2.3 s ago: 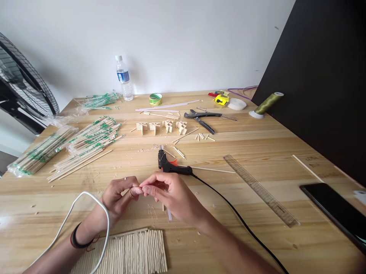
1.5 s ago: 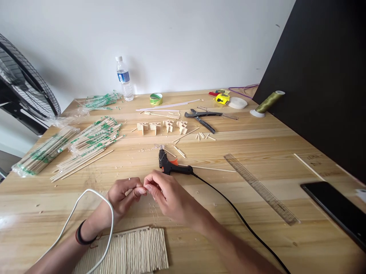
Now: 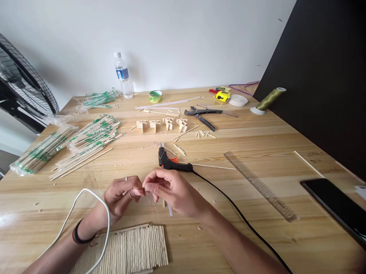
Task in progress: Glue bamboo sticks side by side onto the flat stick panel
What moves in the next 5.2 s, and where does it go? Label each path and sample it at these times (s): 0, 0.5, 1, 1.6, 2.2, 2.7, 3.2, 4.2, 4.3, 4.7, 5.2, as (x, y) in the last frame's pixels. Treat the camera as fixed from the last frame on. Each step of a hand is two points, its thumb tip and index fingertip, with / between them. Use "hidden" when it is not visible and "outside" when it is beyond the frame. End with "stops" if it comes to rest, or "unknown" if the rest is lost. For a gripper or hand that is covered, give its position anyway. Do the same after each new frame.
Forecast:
left hand: (140, 190)/(142, 201) (143, 187)/(139, 199) (144, 185)/(139, 196) (137, 182)/(136, 191) (140, 186)/(137, 196) (140, 184)/(137, 194) (138, 185)/(135, 195) (142, 185)/(138, 194) (142, 183)/(137, 193) (142, 184)/(136, 194) (137, 174)/(140, 177)
right hand: (141, 187)/(146, 190) (142, 188)/(142, 192) (145, 186)/(148, 191) (147, 178)/(150, 183) (144, 189)/(145, 192) (142, 189)/(145, 193) (140, 186)/(141, 189) (146, 184)/(146, 191) (146, 184)/(147, 191) (144, 185)/(146, 191) (153, 172)/(159, 182)

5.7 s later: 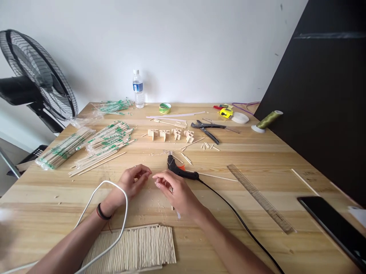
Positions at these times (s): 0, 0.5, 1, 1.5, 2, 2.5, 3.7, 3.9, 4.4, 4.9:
left hand: (150, 173)/(150, 176) (142, 168)/(141, 176) (150, 180)/(147, 187) (147, 216)/(146, 223) (147, 256)/(153, 223) (141, 262)/(148, 246) (158, 263)/(164, 234) (160, 264)/(164, 234) (165, 263)/(166, 235) (149, 240)/(156, 248)
right hand: (158, 183)/(153, 182) (154, 177)/(154, 182) (164, 192)/(155, 196) (168, 193)/(156, 198) (156, 186)/(156, 187) (204, 201)/(199, 205) (190, 225)/(190, 228) (193, 220)/(196, 231) (194, 220)/(195, 226) (219, 258)/(207, 261)

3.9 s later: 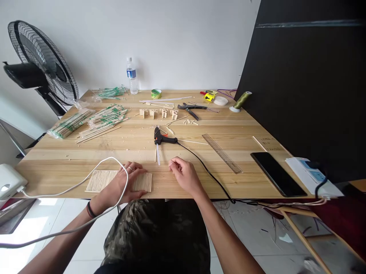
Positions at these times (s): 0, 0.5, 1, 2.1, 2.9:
left hand: (145, 190)/(148, 173) (148, 189)/(149, 173) (137, 173)/(141, 177) (141, 172)/(143, 177) (149, 208)/(142, 196)
right hand: (168, 162)/(170, 170) (170, 164)/(172, 169) (181, 177)/(175, 183) (210, 223)/(208, 223) (147, 205)/(143, 199)

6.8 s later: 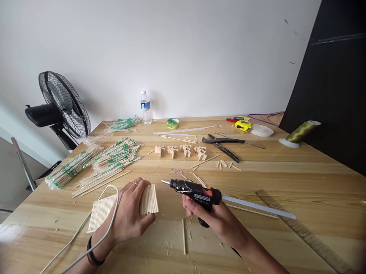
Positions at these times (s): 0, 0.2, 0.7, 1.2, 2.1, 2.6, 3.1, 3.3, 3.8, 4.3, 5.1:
flat bamboo stick panel: (124, 207) (123, 207) (122, 206) (122, 207) (123, 209) (125, 210) (126, 212) (127, 212) (126, 212) (126, 214) (130, 216)
black hot glue gun: (197, 194) (199, 206) (196, 209) (194, 210) (196, 207) (197, 205) (197, 202) (197, 202) (193, 192) (174, 200) (174, 199)
left hand: (148, 210)/(150, 191) (148, 209)/(150, 191) (146, 208)/(148, 191) (147, 207)/(148, 188) (148, 212)/(150, 193) (150, 215)/(152, 195) (153, 217)/(155, 200) (152, 219)/(157, 200) (150, 221)/(157, 201) (151, 221)/(158, 202) (153, 228)/(161, 205)
right hand: (185, 199)/(189, 212) (184, 213)/(191, 221) (185, 220)/(188, 223) (186, 222)/(192, 225) (188, 221)/(196, 223) (189, 219)/(195, 221) (189, 217)/(201, 220) (190, 216)/(197, 219) (195, 201)/(197, 198) (182, 210)/(181, 207) (188, 267)/(180, 228)

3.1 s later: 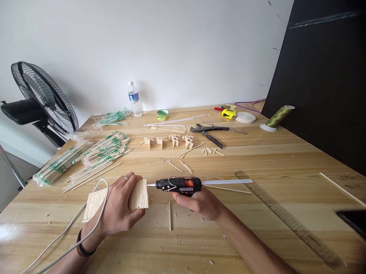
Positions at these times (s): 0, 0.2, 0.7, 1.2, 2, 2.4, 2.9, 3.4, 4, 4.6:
flat bamboo stick panel: (116, 200) (117, 200) (116, 200) (116, 202) (120, 203) (120, 205) (121, 206) (121, 207) (121, 255) outside
black hot glue gun: (181, 185) (181, 185) (179, 177) (162, 186) stops
short bamboo stick: (170, 216) (170, 216) (170, 216) (170, 216) (172, 217) (161, 201) (154, 204) (153, 205) (171, 256) outside
left hand: (141, 202)/(143, 187) (140, 204)/(144, 187) (139, 206)/(145, 188) (140, 206)/(146, 189) (143, 211)/(149, 191) (144, 213)/(150, 192) (152, 215)/(151, 194) (154, 215)/(152, 195) (152, 269)/(167, 233) outside/(183, 255)
right hand: (172, 198)/(183, 200) (173, 198)/(180, 199) (181, 185)/(182, 182) (169, 194)/(168, 191) (174, 241)/(168, 210) (160, 222)/(157, 188) (148, 226)/(153, 191) (149, 228)/(153, 190) (186, 250)/(178, 222) outside/(186, 269)

